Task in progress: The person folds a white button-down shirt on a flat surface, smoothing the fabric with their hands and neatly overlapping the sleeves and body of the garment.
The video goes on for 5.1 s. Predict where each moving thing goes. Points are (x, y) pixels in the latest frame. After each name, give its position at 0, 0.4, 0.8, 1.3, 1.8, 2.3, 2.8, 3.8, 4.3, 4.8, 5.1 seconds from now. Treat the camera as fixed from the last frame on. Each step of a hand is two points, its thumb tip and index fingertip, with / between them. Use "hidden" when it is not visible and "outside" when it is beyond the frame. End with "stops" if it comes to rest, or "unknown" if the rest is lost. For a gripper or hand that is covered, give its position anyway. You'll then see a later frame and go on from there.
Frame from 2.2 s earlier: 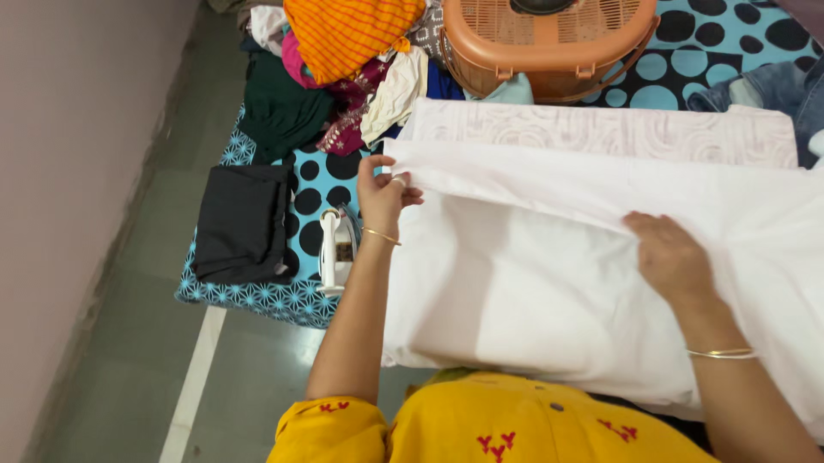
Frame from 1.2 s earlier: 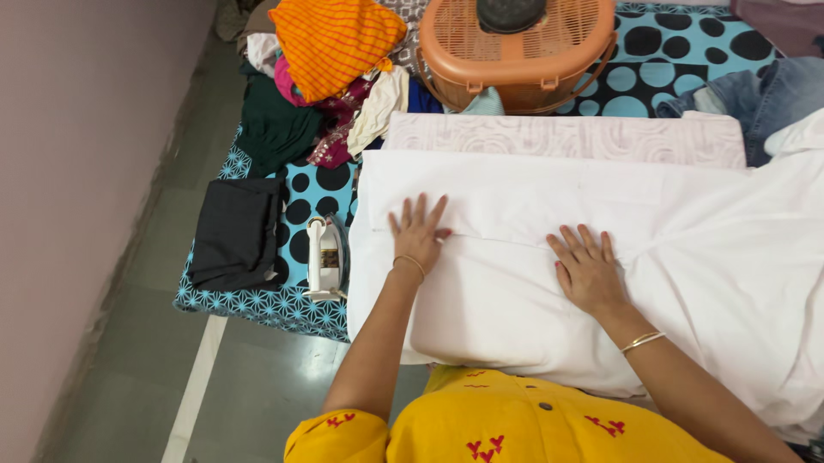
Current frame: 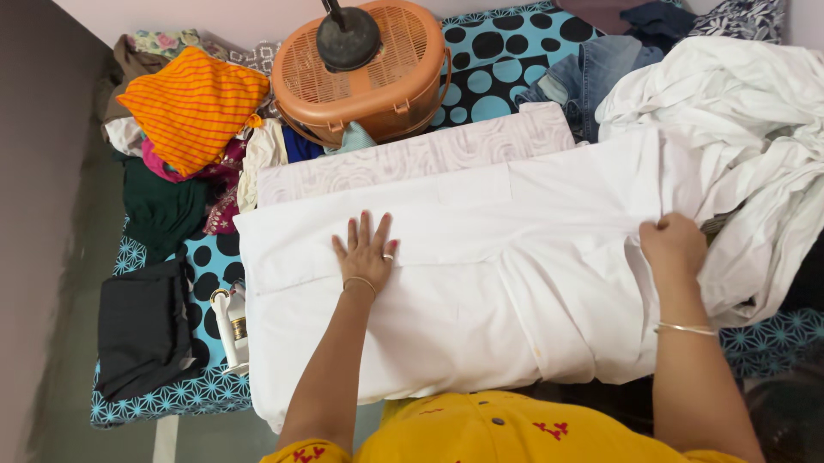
right hand: (647, 223)/(658, 233) (655, 127)/(666, 152) (674, 117)/(670, 134) (651, 138)/(661, 142) (688, 124)/(690, 126) (649, 134)/(663, 136) (668, 128)/(667, 131) (661, 135)/(671, 141) (670, 111)/(676, 109) (658, 105)/(642, 113) (671, 120)/(663, 116)

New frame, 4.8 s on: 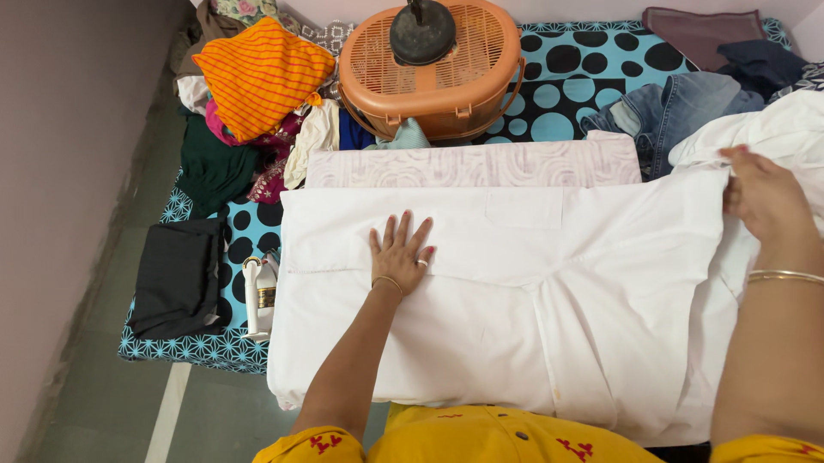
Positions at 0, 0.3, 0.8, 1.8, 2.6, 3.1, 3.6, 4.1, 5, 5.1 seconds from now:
white button-down shirt: (509, 291) (510, 293) (508, 289) (496, 295) (486, 314) (505, 289) (522, 279) (525, 277) (528, 287) (529, 292)
left hand: (431, 248)/(428, 219) (432, 248)/(429, 219) (430, 247)/(427, 218) (427, 249)/(425, 219) (500, 367)/(517, 322) (411, 252)/(412, 230) (390, 258)/(389, 244) (391, 257)/(390, 242) (398, 271)/(397, 246) (353, 247)/(345, 222)
right hand: (744, 157)/(723, 162) (756, 175)/(746, 169) (723, 185)/(740, 163) (656, 399)/(672, 418) (606, 295)/(597, 285) (696, 242)/(693, 236) (711, 192)/(697, 182) (740, 192)/(746, 176) (561, 294)/(567, 277) (539, 304)/(545, 285)

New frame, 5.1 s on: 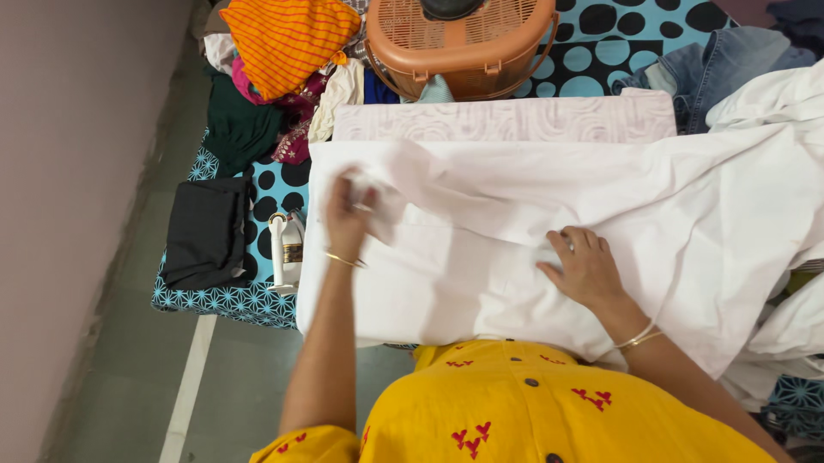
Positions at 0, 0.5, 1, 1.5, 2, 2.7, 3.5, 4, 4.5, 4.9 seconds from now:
white button-down shirt: (541, 244) (531, 248) (528, 243) (532, 240) (525, 241) (524, 242) (529, 234) (541, 238) (533, 240) (540, 239)
left hand: (370, 198)/(363, 172) (313, 190)/(302, 184) (308, 209)/(276, 195) (313, 208)/(299, 201) (304, 194)/(299, 186) (317, 192)/(314, 178) (302, 176)/(305, 167) (321, 200)/(303, 178) (356, 195)/(346, 171) (345, 188)/(329, 171)
right hand: (549, 259)/(555, 240) (559, 268)/(556, 257) (630, 187)/(633, 185) (750, 145)/(742, 133) (673, 146)/(689, 130) (724, 161)/(729, 159) (552, 269)/(546, 260) (648, 175)/(663, 170) (708, 165)/(729, 170) (721, 156)/(741, 153)

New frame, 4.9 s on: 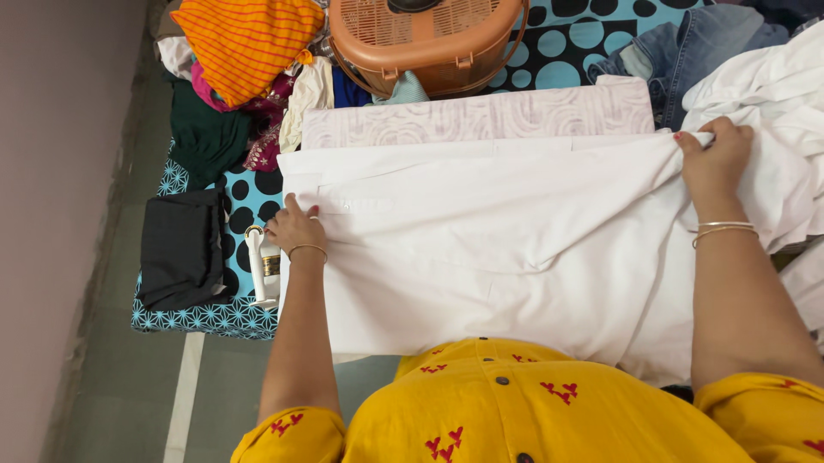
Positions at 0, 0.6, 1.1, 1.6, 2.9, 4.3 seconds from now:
left hand: (314, 210)/(295, 195) (361, 234)/(350, 213) (422, 292)/(425, 266) (365, 352)/(376, 315) (401, 366)/(400, 354) (315, 311)/(324, 318)
right hand: (685, 145)/(703, 141) (640, 159)/(645, 156) (577, 255)/(572, 252) (512, 321)/(505, 307) (486, 335)/(482, 324) (591, 325)/(582, 313)

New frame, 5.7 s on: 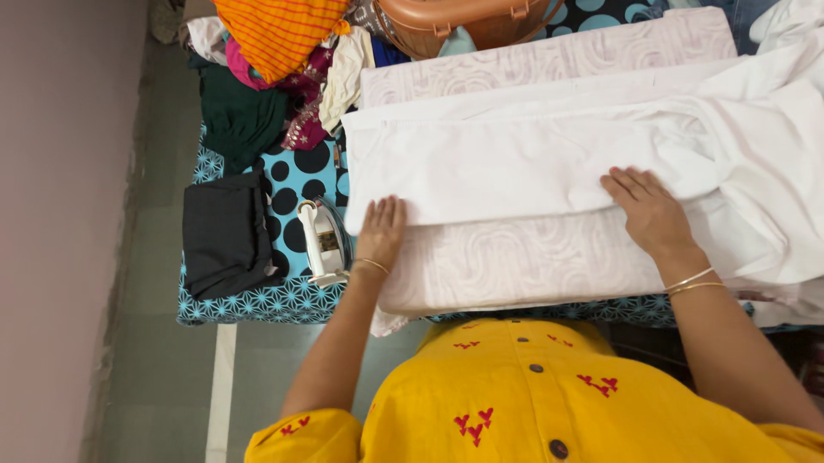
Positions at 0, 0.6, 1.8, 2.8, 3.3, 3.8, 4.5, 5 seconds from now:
white button-down shirt: (579, 161) (548, 164) (550, 172) (562, 170) (549, 182) (562, 167) (566, 180) (565, 173)
left hand: (386, 231)/(398, 200) (381, 246)/(385, 216) (498, 219)/(505, 190) (493, 227)/(489, 201) (490, 222)/(484, 194) (483, 228)/(480, 211) (551, 64)/(587, 34) (564, 76)/outside
right hand: (631, 206)/(604, 181) (583, 238)/(566, 222) (549, 174)/(528, 155) (573, 232)/(576, 214) (786, 198)/(797, 203) outside (625, 174)/(629, 152) (579, 177)/(577, 144)

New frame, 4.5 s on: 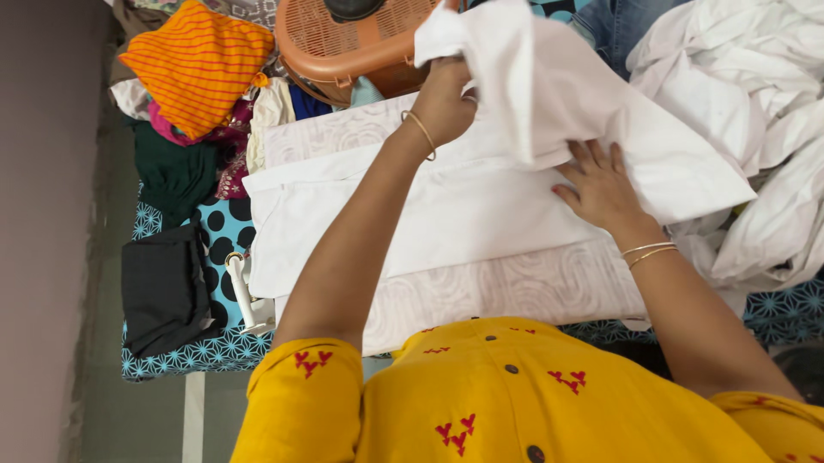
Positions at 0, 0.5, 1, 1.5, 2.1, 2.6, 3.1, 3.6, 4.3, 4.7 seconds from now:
white button-down shirt: (502, 199) (499, 194) (503, 185) (503, 187) (496, 186) (489, 184) (484, 190) (492, 191) stops
left hand: (470, 98)/(495, 70) (479, 109)/(487, 37) (432, 222)/(442, 211) (427, 232)/(434, 208) (426, 228)/(433, 208) stops
right hand: (558, 189)/(558, 169) (517, 195)/(512, 165) (533, 203)/(536, 178) (586, 193)/(586, 160) (553, 196)/(560, 172) (556, 193)/(560, 172) (728, 169)/(736, 170) (740, 134)/(758, 136) (681, 95)/(670, 86) (682, 56)/(702, 50)

